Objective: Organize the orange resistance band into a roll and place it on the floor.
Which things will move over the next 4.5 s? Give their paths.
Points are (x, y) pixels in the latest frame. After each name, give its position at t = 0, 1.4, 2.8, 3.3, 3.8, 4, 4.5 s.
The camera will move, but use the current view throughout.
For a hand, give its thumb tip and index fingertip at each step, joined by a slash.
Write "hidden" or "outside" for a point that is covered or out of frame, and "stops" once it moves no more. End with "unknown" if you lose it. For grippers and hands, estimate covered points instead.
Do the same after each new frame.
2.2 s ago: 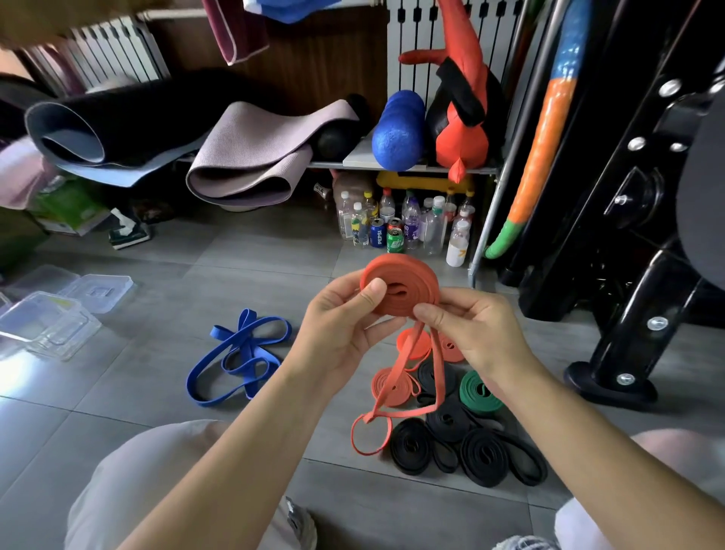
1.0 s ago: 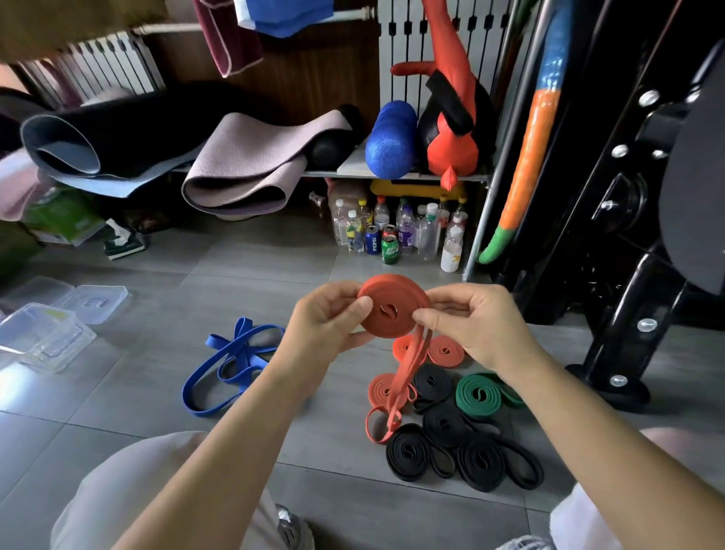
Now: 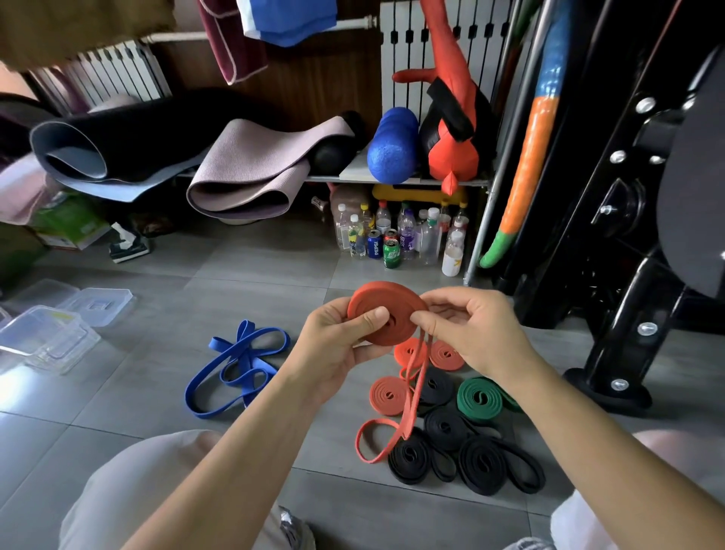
orange resistance band: (386, 314) (381, 337) (368, 405) (374, 367) (376, 415) (372, 399) (374, 394)
left hand: (387, 313)/(393, 305) (369, 340)/(365, 313) (361, 399)/(376, 346) (355, 363)/(352, 333) (362, 406)/(394, 362) (358, 395)/(378, 351) (354, 396)/(344, 343)
right hand: (408, 318)/(411, 301) (400, 341)/(398, 324) (379, 405)/(372, 392) (398, 395)/(396, 373) (383, 413)/(375, 398) (391, 413)/(386, 387) (395, 406)/(391, 381)

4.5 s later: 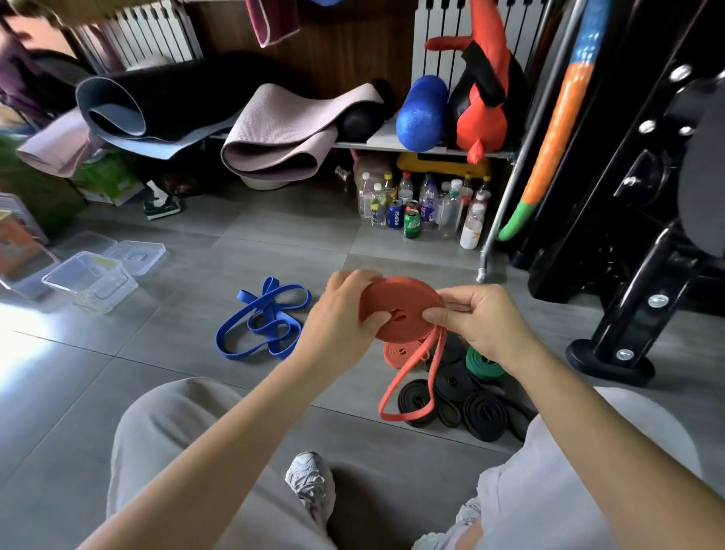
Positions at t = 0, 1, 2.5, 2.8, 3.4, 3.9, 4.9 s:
orange resistance band: (401, 310) (402, 304) (395, 290) (402, 283) (404, 317) (398, 280) (409, 220)
left hand: (383, 312)/(376, 268) (387, 303)/(379, 246) (370, 282)/(368, 265) (379, 290)/(385, 280) (396, 308)/(398, 283) (379, 281)/(379, 260) (395, 216)/(388, 201)
right hand: (418, 318)/(417, 297) (420, 313)/(419, 291) (433, 302)/(431, 281) (439, 288)/(440, 273) (429, 304)/(429, 286) (441, 291)/(441, 277) (442, 214)/(454, 213)

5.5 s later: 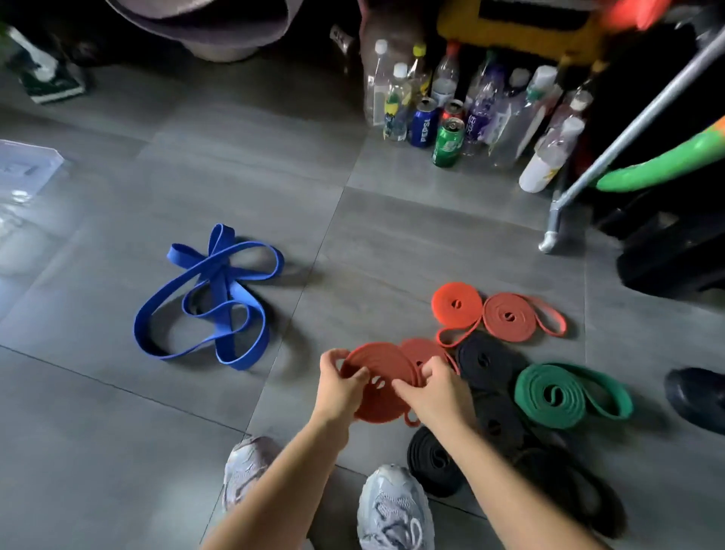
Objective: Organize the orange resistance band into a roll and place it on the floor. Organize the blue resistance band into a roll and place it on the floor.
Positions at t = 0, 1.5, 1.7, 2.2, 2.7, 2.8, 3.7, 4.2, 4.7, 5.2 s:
orange resistance band: (379, 382) (419, 367) stops
blue resistance band: (213, 297) (213, 297) (213, 297) (224, 296) (273, 285) (280, 290) hidden (505, 482) (462, 487) (471, 503)
small coiled orange band: (423, 354) (389, 315) (390, 312) (386, 320) stops
left hand: (365, 368)/(352, 354) (337, 316)/(322, 288) (288, 337)/(273, 308) (262, 323)/(258, 324) (210, 428)/(199, 345) unknown
right hand: (393, 379)/(422, 379) (402, 321)/(416, 311) (374, 333)/(384, 315) (336, 347)/(341, 316) (249, 407)/(249, 343) (283, 512)/(300, 476) unknown

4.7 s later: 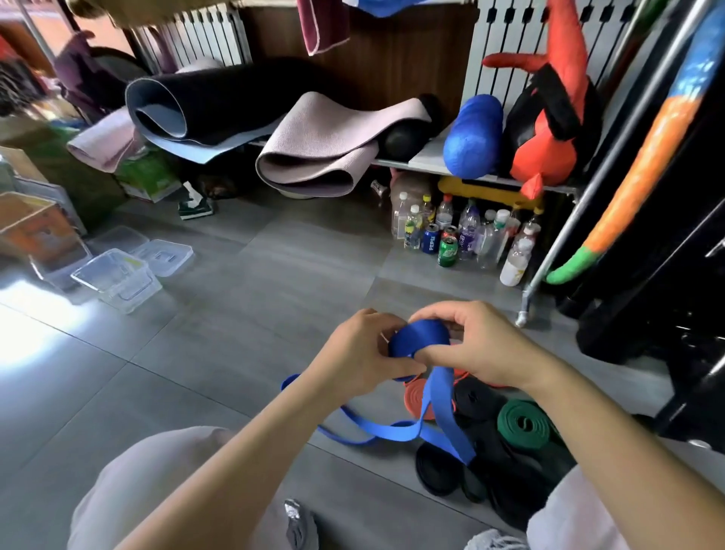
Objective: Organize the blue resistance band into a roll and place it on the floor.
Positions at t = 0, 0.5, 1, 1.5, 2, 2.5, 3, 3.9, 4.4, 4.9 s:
blue resistance band: (418, 340) (417, 333) (425, 332) (424, 336) (417, 350) (403, 299) (394, 343) (392, 329) (394, 309) (406, 335)
left hand: (424, 364)/(414, 330) (410, 345)/(397, 323) (409, 345)/(408, 311) (415, 352)/(415, 323) (425, 377)/(426, 336) (399, 312)/(405, 282) (390, 365)/(394, 325) (386, 348)/(384, 300) (386, 325)/(384, 288) (408, 356)/(404, 295)
right hand: (418, 356)/(406, 328) (418, 370)/(413, 335) (421, 363)/(423, 340) (427, 361)/(426, 325) (416, 375)/(410, 351) (410, 344)/(415, 301) (397, 368)/(387, 343) (394, 362)/(392, 325) (411, 346)/(409, 299) (407, 359)/(401, 325)

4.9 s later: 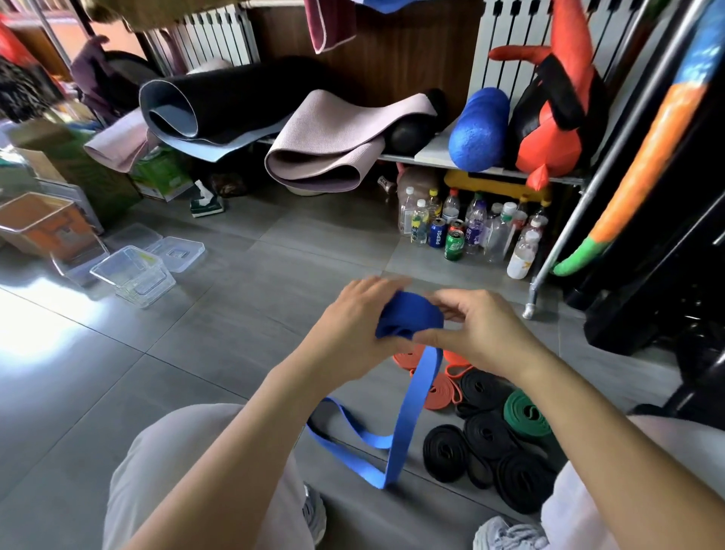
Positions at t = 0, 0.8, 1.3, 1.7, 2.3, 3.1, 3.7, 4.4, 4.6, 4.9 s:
blue resistance band: (410, 319) (406, 178) (413, 230) (415, 276) (414, 347) (421, 308) (444, 321) (440, 353) (443, 344) (443, 359)
left hand: (412, 336)/(408, 279) (401, 191)/(404, 166) (402, 249)/(401, 206) (407, 290)/(416, 243) (416, 365)/(423, 282) (412, 316)/(408, 264) (424, 326)/(436, 285) (421, 349)/(438, 306) (418, 341)/(430, 306) (442, 370)/(446, 325)
right hand: (410, 338)/(405, 306) (419, 213)/(420, 174) (426, 272)/(433, 224) (428, 315)/(432, 270) (417, 372)/(422, 347) (444, 350)/(441, 307) (465, 360)/(473, 313) (468, 377)/(470, 336) (466, 360)/(467, 320) (450, 371)/(459, 332)

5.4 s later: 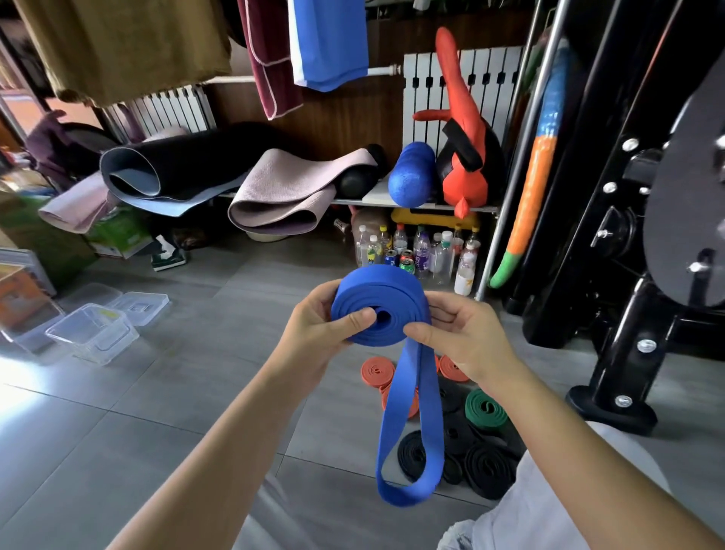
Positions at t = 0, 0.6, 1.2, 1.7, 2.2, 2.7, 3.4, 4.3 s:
blue resistance band: (379, 305) (387, 329) (324, 261) (288, 241) (246, 282) (315, 319) (370, 349) (378, 350)
left hand: (380, 317)/(371, 288) (390, 333)/(391, 297) (329, 261)/(328, 222) (279, 235)/(277, 200) (242, 275)/(234, 253) (312, 322)/(316, 299) (375, 356)/(375, 324) (375, 352)/(374, 323)
right hand: (404, 333)/(405, 298) (404, 376)/(404, 337) (403, 431)/(399, 429) (366, 401)/(362, 400) (474, 413)/(460, 403) (438, 409)/(448, 429) (382, 367)/(381, 333) (397, 369)/(397, 334)

